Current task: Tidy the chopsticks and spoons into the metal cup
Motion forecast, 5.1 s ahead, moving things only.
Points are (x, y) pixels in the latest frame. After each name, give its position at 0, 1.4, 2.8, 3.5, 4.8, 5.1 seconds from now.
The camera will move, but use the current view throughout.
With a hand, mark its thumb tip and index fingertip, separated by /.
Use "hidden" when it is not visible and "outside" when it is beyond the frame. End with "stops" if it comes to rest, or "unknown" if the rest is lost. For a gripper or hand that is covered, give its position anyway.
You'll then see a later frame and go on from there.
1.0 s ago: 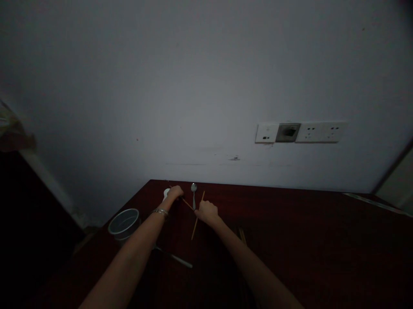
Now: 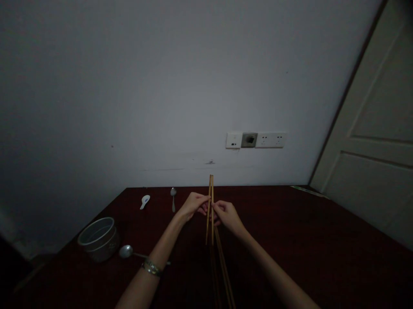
light wooden chopstick: (208, 210) (231, 237) (235, 275) (234, 277) (233, 271) (233, 271)
light wooden chopstick: (212, 210) (234, 237) (238, 275) (237, 278) (235, 271) (235, 271)
left hand: (211, 197)/(211, 205) (236, 228)/(234, 233) (212, 214)/(211, 217) (211, 214)/(210, 218) unknown
right hand: (211, 203)/(212, 211) (233, 198)/(232, 192) (225, 228)/(222, 224) (226, 228)/(222, 223) (205, 223)/(201, 223) (214, 222)/(210, 223)

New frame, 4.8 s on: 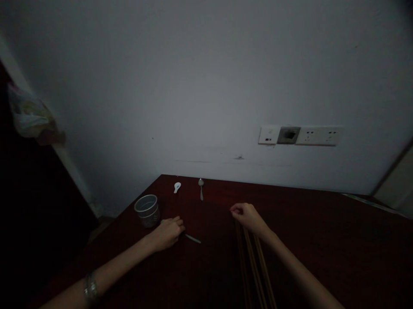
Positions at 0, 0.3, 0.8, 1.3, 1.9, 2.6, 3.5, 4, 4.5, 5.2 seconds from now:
long-handled metal spoon: (185, 234) (185, 233) (228, 217) (272, 224) (281, 240) (275, 254) stops
shorter metal spoon: (201, 189) (201, 189) (201, 189) (201, 189) (201, 189) (201, 189) (201, 189) (201, 189) (202, 187) (233, 184)
right hand: (235, 213)/(230, 213) (243, 214)/(239, 214) (255, 206)/(251, 204) (267, 198)/(269, 197) (266, 209)/(268, 210) (259, 224)/(262, 226) (259, 224)/(265, 226) (269, 210)/(273, 217) (269, 210)/(273, 218) (254, 203)/(254, 208)

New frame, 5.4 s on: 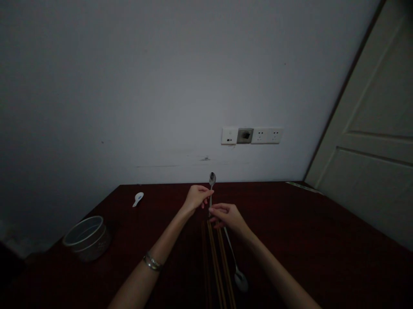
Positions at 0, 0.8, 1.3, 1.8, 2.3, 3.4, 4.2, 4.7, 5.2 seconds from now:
shorter metal spoon: (211, 192) (227, 201) (225, 215) (240, 222) (244, 246) (245, 252) stops
white ceramic soup spoon: (137, 199) (137, 199) (137, 199) (137, 199) (137, 199) (137, 199) (137, 199) (138, 199) (144, 192)
left hand: (214, 191)/(211, 195) (225, 204)/(228, 195) (230, 211)/(231, 212) (227, 204)/(227, 207) (213, 197)/(213, 202) (205, 193)/(205, 197) (140, 202)/(135, 203) (140, 204)/(138, 206) (144, 198)/(141, 198)
right hand: (210, 209)/(210, 209) (231, 201)/(230, 207) (234, 198)/(235, 200) (239, 200)/(239, 199) (233, 219)/(234, 221) (236, 210)/(241, 216) (242, 207)/(244, 213) stops

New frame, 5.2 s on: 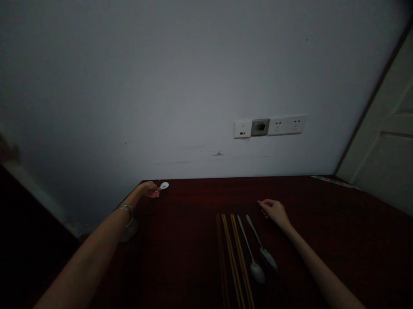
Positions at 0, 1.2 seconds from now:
white ceramic soup spoon: (162, 186) (248, 206)
left hand: (163, 191)/(160, 191) (245, 193)/(244, 197)
right hand: (259, 201)/(259, 207) (239, 197)/(240, 199)

